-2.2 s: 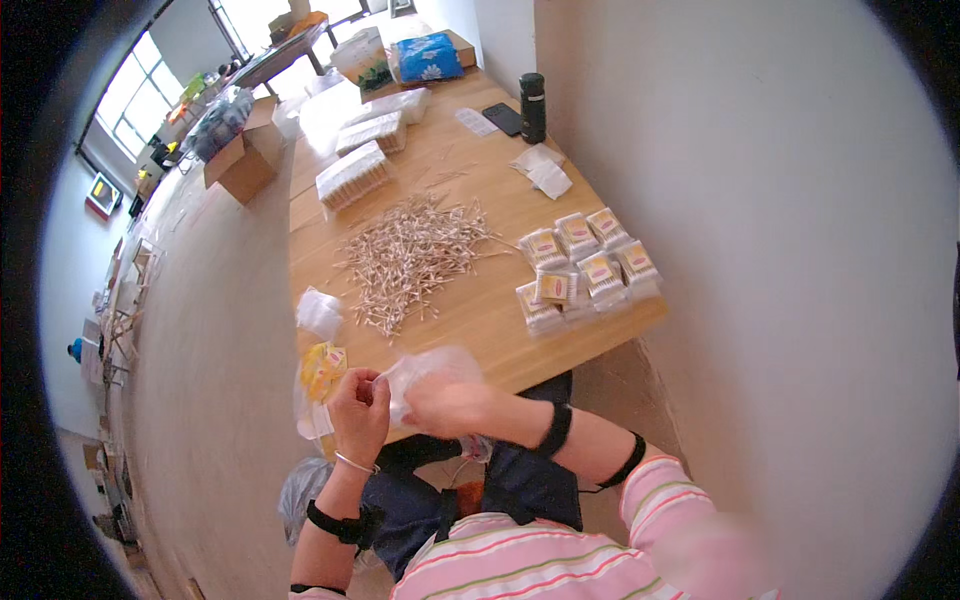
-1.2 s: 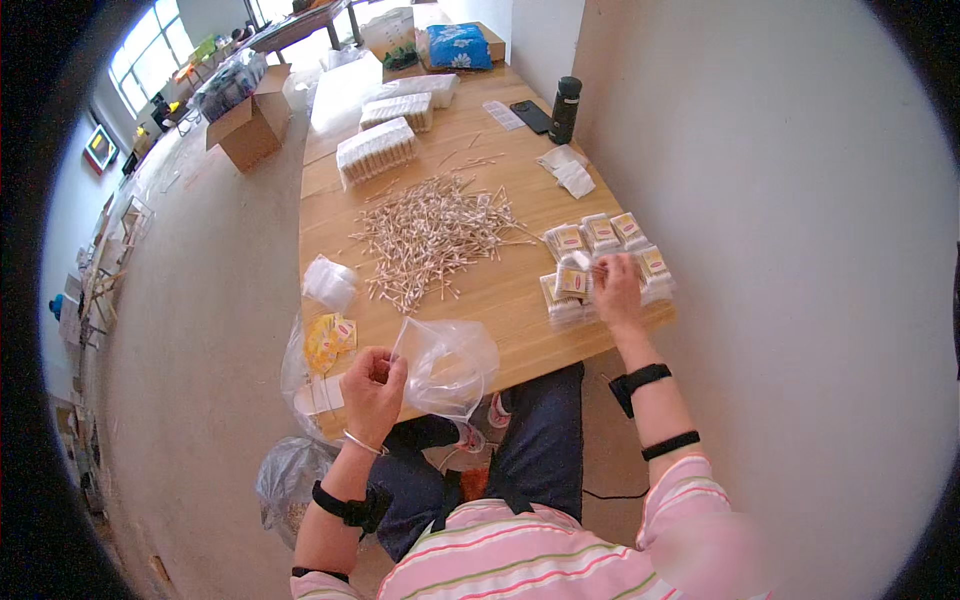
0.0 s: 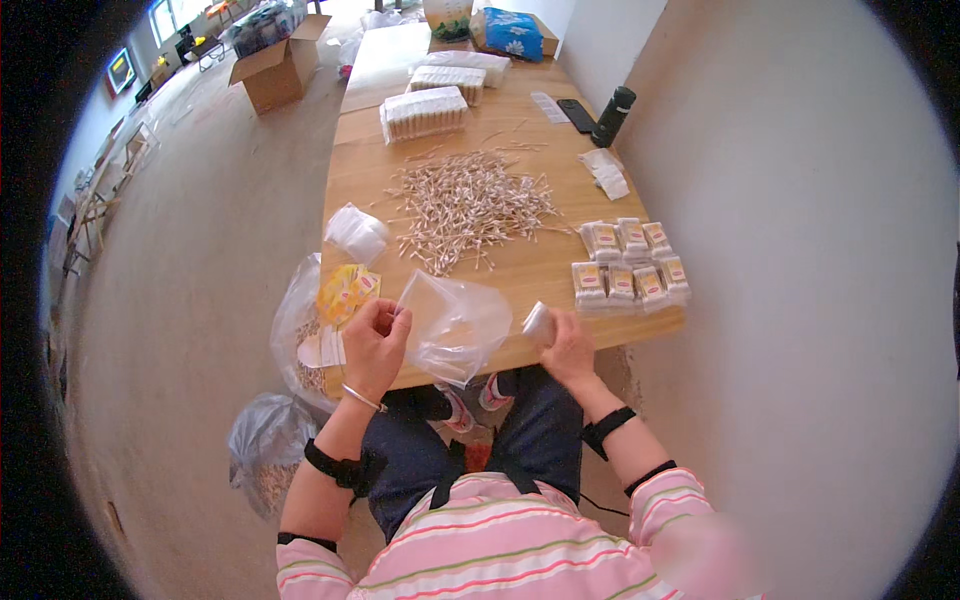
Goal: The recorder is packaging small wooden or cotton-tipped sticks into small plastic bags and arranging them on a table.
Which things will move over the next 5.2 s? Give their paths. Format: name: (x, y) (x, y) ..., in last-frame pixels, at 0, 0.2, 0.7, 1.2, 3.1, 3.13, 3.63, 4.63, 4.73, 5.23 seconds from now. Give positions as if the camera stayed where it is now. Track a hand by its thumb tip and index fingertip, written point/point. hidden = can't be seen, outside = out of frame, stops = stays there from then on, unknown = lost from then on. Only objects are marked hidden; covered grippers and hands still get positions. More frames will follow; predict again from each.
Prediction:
clear plastic bag: (454, 325) (470, 329) (482, 330) (454, 299) (496, 326) (494, 326) (483, 326) (470, 334) (480, 330) (482, 339)
small packs of cotton swabs: (540, 322) (541, 317) (589, 289) (498, 328) (459, 319) (459, 319) (432, 329) (423, 354) (431, 350) (433, 355)
left hand: (406, 313)/(401, 315) (421, 315)/(415, 316) (444, 312)/(436, 312) (469, 316)/(464, 305) (454, 352)/(486, 351) (459, 353)/(490, 352) (493, 382)/(504, 385) (494, 381)/(503, 398) (487, 389)/(487, 406) (421, 340)/(415, 337)
right hand: (537, 341)/(551, 313) (539, 335)/(555, 303) (574, 303)/(573, 280) (484, 348)/(485, 314) (455, 334)/(454, 300) (458, 332)/(459, 302) (438, 340)/(427, 304) (445, 371)/(424, 353) (454, 365)/(432, 347) (440, 362)/(427, 361)

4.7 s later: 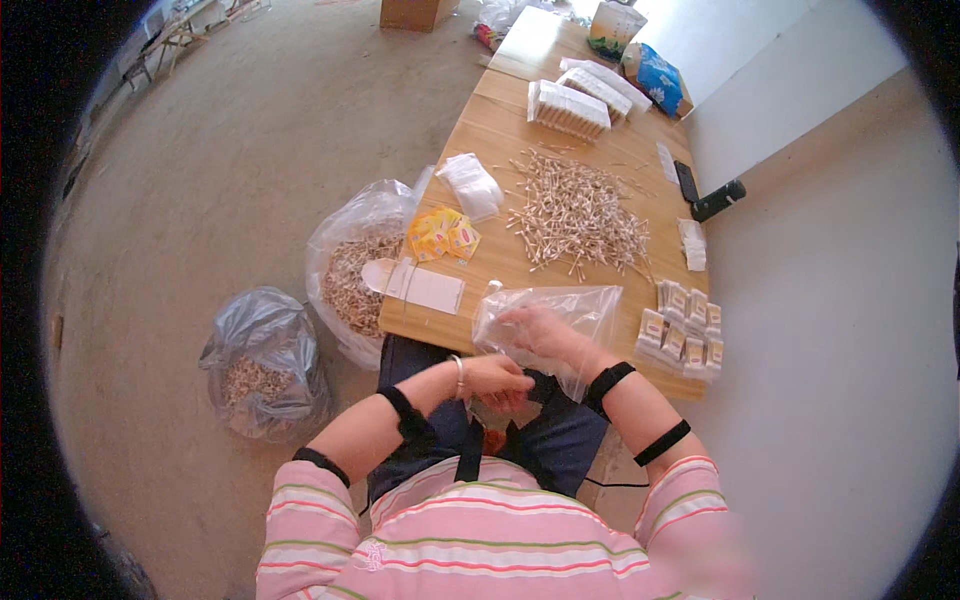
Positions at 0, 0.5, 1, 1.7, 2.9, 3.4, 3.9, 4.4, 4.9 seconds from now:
clear plastic bag: (549, 328) (544, 337) (537, 335) (540, 302) (462, 318) (435, 305) (472, 312) (470, 313) (480, 313)
small packs of cotton swabs: (497, 327) (493, 332) (495, 329) hidden (464, 327) (435, 305) (478, 318) stops
left hand: (532, 384)/(523, 400) (482, 312)/(475, 307) (483, 310)/(471, 301) (552, 351)/(571, 346) (463, 334)/(465, 319) (422, 300)/(432, 284) (483, 332)/(485, 323) (478, 329)/(481, 321) (485, 325)/(480, 317)
right hand: (512, 349)/(496, 324) (503, 342)/(489, 336) (565, 377)/(564, 354) (553, 316)/(540, 316) (482, 357)/(485, 325) (499, 339)/(502, 310) (487, 350)/(493, 322) (490, 350)/(489, 322) (512, 352)/(507, 326)

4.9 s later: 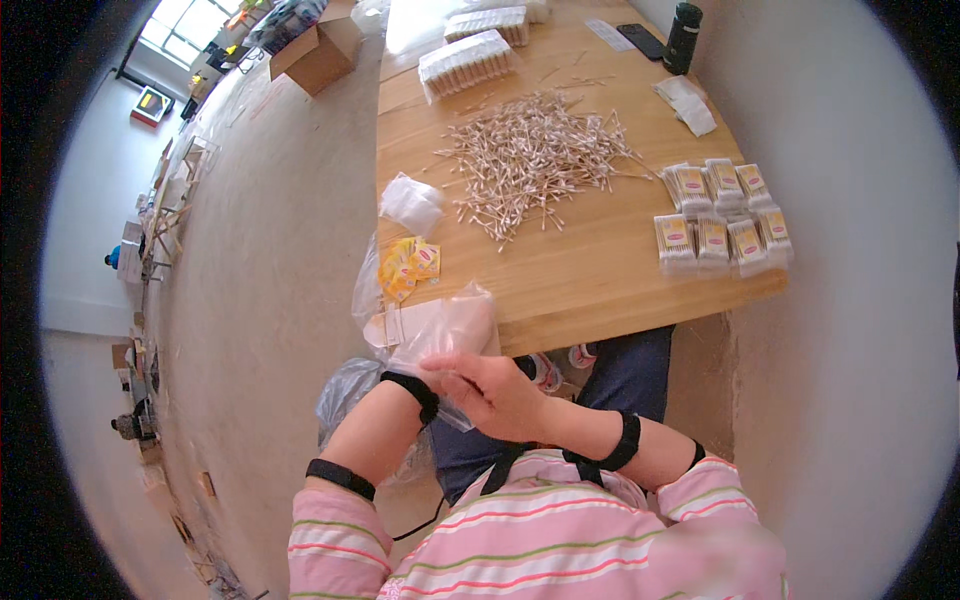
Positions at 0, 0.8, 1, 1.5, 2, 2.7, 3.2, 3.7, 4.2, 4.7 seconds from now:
clear plastic bag: (444, 334) (443, 355) (445, 348) (442, 350) (502, 325) (497, 326) (530, 319) (528, 310) (510, 306) (534, 302)
small packs of cotton swabs: (475, 319) (459, 330) (452, 335) (437, 351) (493, 319) (501, 327) (520, 320) (534, 309) (520, 305) (500, 314)
left hand: (482, 328)/(482, 318) (464, 365)/(471, 358) (434, 353)/(424, 347) (422, 344)/(401, 333) (493, 365)/(480, 337) (509, 368)/(504, 338) (555, 391)/(548, 388) (523, 365)/(520, 368) (515, 338)/(516, 344) (542, 334)/(472, 287)
right hand: (447, 381)/(428, 360) (455, 350)/(442, 326) (470, 328)/(463, 299) (454, 315)/(443, 284) (519, 359)/(500, 346) (528, 348)/(487, 326) (531, 329)/(523, 318) (542, 321)/(535, 315) (529, 315)/(515, 308) (517, 331)/(497, 294)

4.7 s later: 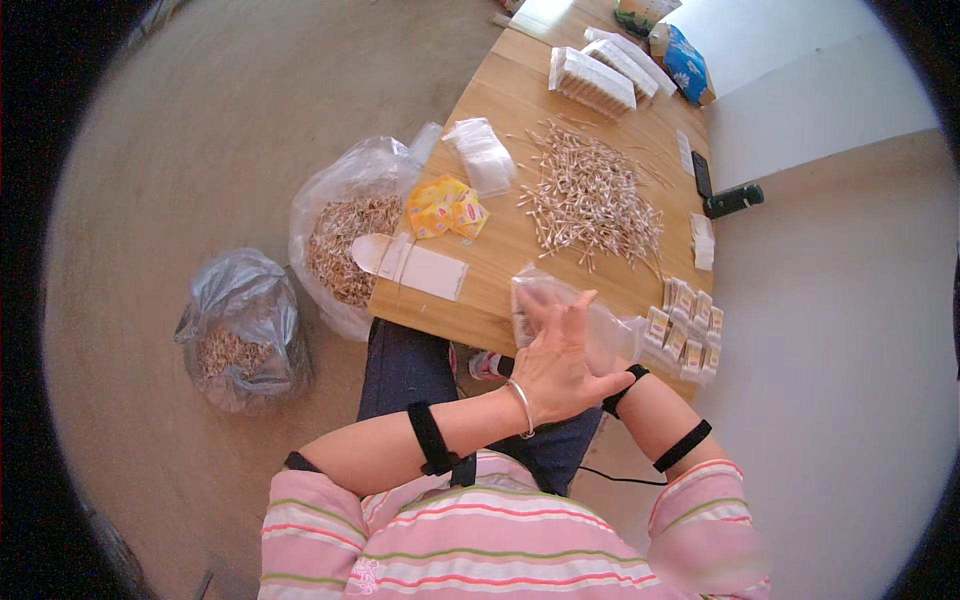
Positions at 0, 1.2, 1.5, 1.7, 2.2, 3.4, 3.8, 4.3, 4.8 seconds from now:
clear plastic bag: (570, 321) (591, 334) (590, 335) (597, 343) (545, 324) (501, 315) (508, 322) (509, 323) (556, 337)
small packs of cotton swabs: (530, 312) (571, 328) (585, 334) (592, 345) (537, 313) (525, 298) (533, 305) (534, 305) (579, 326)
left hand: (624, 361)/(594, 294) (582, 307)/(577, 285) (569, 302)/(568, 274) (631, 346)/(656, 332) (525, 347)/(523, 336) (524, 341)/(516, 331) (536, 338)/(527, 330) (532, 336)/(525, 327) (520, 316)/(516, 297)
right hand: (541, 336)/(534, 293) (574, 349)/(560, 335) (586, 405)/(587, 372) (574, 404)/(576, 391) (552, 407)/(556, 397) (610, 355)/(632, 334) (634, 322)/(663, 322) (675, 348)/(697, 349) (675, 347)/(700, 347)

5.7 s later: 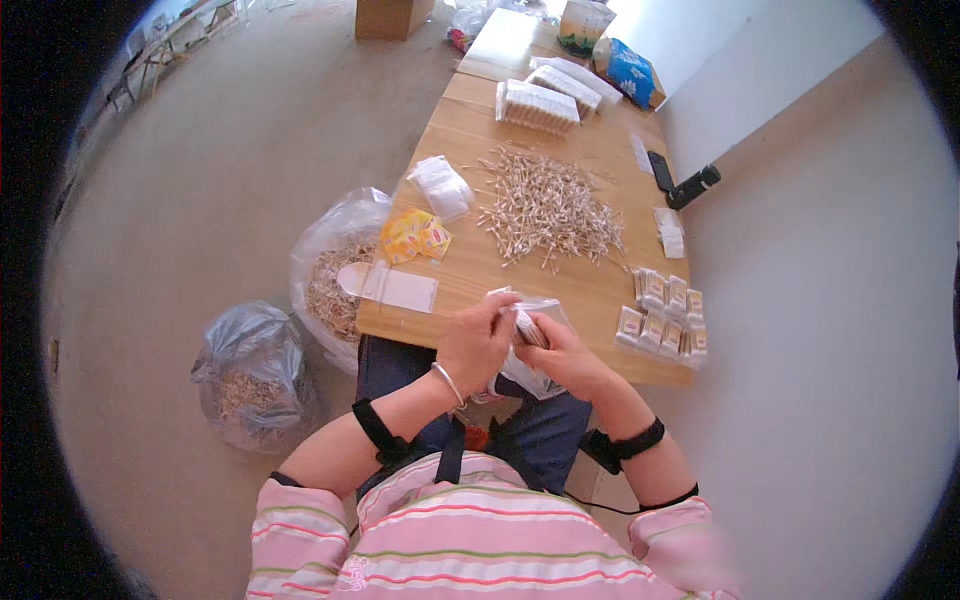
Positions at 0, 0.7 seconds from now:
clear plastic bag: (530, 345) (526, 319)
small packs of cotton swabs: (530, 327) (496, 311)
left hand: (512, 311)/(510, 301) (536, 364)/(549, 331)
right hand: (517, 351)/(511, 324) (495, 362)/(488, 339)

